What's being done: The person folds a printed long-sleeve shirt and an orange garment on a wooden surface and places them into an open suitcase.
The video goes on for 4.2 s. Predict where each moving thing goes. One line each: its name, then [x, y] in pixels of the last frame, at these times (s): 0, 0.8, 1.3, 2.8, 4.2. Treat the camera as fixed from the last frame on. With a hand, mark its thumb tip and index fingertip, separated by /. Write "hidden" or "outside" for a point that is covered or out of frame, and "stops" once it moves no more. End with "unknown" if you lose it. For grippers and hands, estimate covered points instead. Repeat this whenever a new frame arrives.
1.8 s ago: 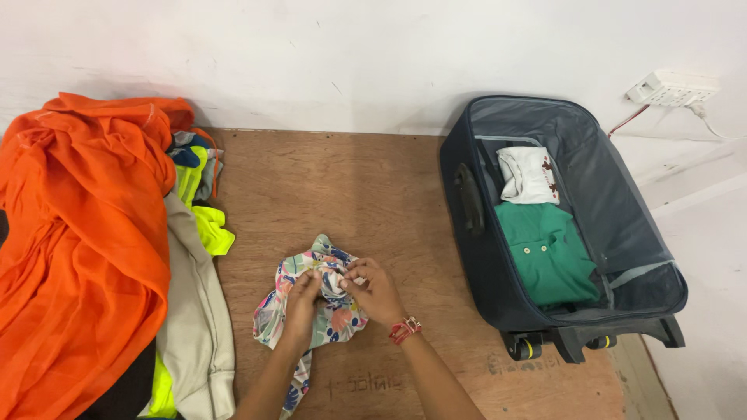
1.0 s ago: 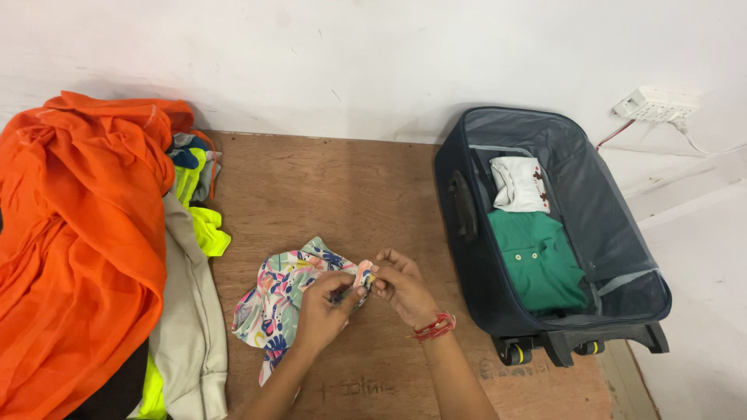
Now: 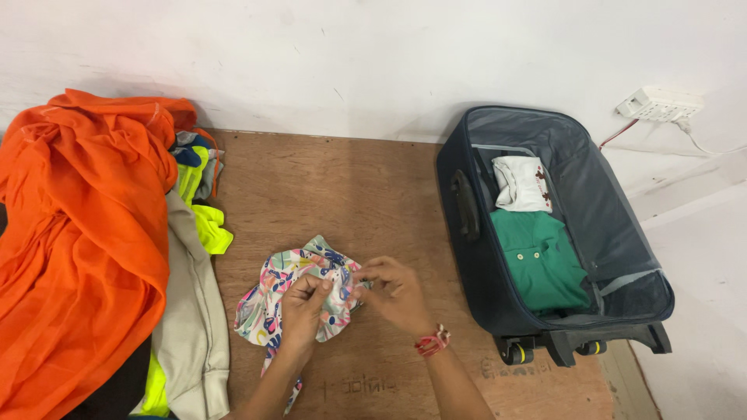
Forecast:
printed long-sleeve shirt: [296, 294] [314, 299] [319, 298] [341, 211] [330, 258]
left hand: [326, 278]/[328, 292] [277, 314]/[254, 294] [304, 336]/[301, 316] [240, 221]/[243, 206] [297, 244]/[289, 225]
right hand: [354, 293]/[355, 277] [417, 262]/[428, 252] [347, 288]/[338, 271] [450, 214]/[456, 206] [379, 227]/[384, 218]

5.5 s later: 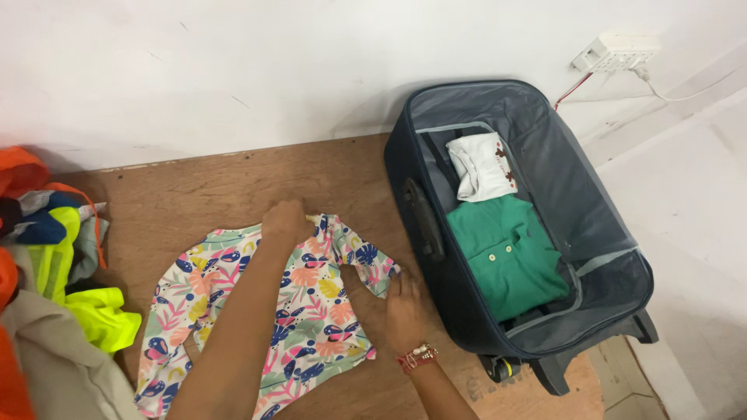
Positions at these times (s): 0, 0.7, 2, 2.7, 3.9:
left hand: [302, 222]/[298, 211] [307, 223]/[298, 218] [299, 202]/[298, 196] [293, 202]/[291, 198] outside
right hand: [387, 294]/[393, 277] [402, 276]/[418, 264] [380, 342]/[383, 342] [401, 335]/[407, 339] [393, 361]/[390, 348]

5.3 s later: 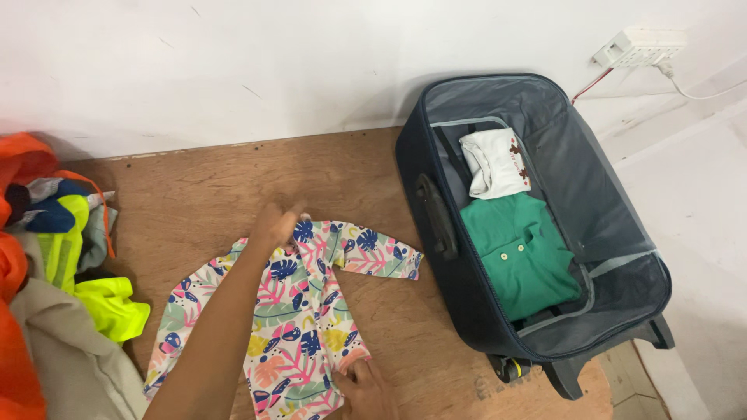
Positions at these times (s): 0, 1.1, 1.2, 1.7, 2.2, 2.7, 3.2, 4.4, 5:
printed long-sleeve shirt: [292, 313] [287, 320] [287, 322] [284, 326] [285, 325] [277, 318] [295, 312] [309, 315] [299, 310]
left hand: [300, 209]/[295, 227] [293, 225]/[292, 220] [295, 225]/[293, 221] [297, 231]/[295, 224] [304, 232]/[301, 217] [205, 271]/[190, 249] [223, 235]/[217, 239] [259, 247]/[239, 225] [257, 283]/[256, 295]
right hand: [348, 391]/[334, 373] [358, 329]/[354, 340] [370, 343]/[357, 357] [373, 362]/[363, 379] [358, 381]/[370, 386] outside/[285, 410] [314, 406]/[317, 412] outside [225, 385]/[276, 320]

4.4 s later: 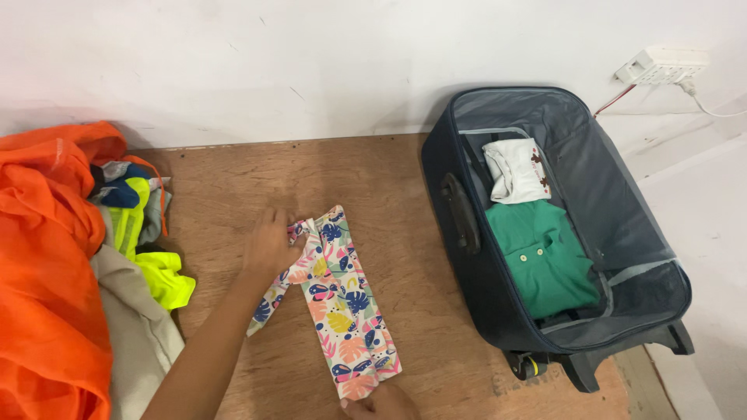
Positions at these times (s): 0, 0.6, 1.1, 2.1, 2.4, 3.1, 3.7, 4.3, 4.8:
printed long-sleeve shirt: [343, 303] [335, 298] [335, 297] [337, 300] [336, 296] [336, 318] [335, 290] [348, 265] [321, 261]
left hand: [302, 239]/[285, 218] [298, 272]/[295, 283] [305, 248]/[294, 247] [339, 349]/[334, 310] [340, 398]/[349, 348] [328, 392]/[322, 373] [347, 313]/[339, 288] [288, 294]/[336, 277] [309, 281]/[305, 258]
right hand: [349, 404]/[368, 407] [272, 356]/[318, 302] [324, 345]/[333, 331] [394, 369]/[371, 343] [389, 371]/[369, 358] [372, 397]/[364, 381] [350, 269]/[368, 260] [337, 305]/[331, 292] [321, 306]/[322, 281]

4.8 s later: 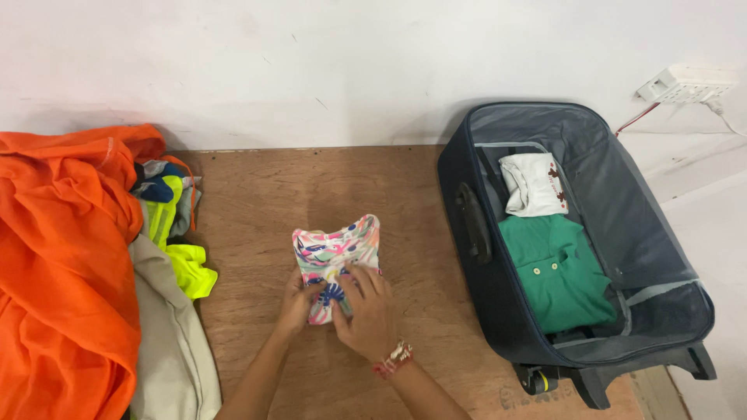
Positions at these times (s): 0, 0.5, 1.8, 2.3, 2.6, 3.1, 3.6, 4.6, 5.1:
printed long-sleeve shirt: [336, 264] [330, 254] [340, 257] [436, 203] [537, 179] [559, 173] [507, 191] [471, 178] [535, 201]
left hand: [324, 283]/[321, 261] [334, 279]/[328, 250] [335, 286]/[311, 265] [413, 199]/[415, 190] [515, 174]/[507, 162] [535, 164]/[524, 162] [490, 225]/[461, 181] [471, 253]/[476, 213] [513, 290]/[512, 264]
right hand: [335, 306]/[338, 282] [336, 281]/[336, 249] [349, 269]/[344, 263] [461, 228]/[450, 216] [561, 203]/[554, 196] [582, 187]/[577, 175] [513, 174]/[510, 159] [477, 227]/[469, 196] [555, 262]/[547, 240]

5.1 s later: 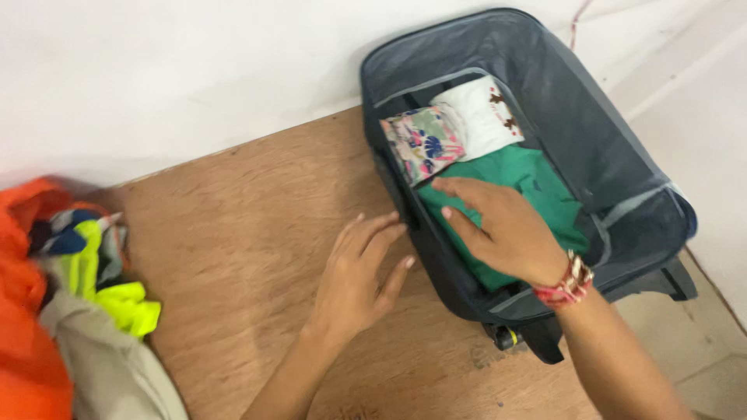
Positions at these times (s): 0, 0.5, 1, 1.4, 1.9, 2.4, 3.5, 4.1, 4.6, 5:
orange garment: [23, 303] [23, 303] outside outside [246, 281] [256, 314] [240, 269] [238, 267] [225, 293] [230, 293]
left hand: [406, 262]/[399, 231] [142, 358]/[80, 355] [116, 382]/[111, 392] outside [144, 345]/[146, 320] [301, 353]/[248, 315] [150, 243]/[97, 200] [257, 348]/[234, 324] [314, 374]/[278, 341] [287, 380]/[288, 386]
right hand: [449, 213]/[437, 187] [215, 314]/[216, 292] [64, 317]/[110, 296] [84, 281]/[99, 273] [244, 122]/[236, 96] [261, 278]/[262, 215] [283, 379]/[284, 373] [334, 331]/[337, 314] outside [319, 384]/[310, 376]

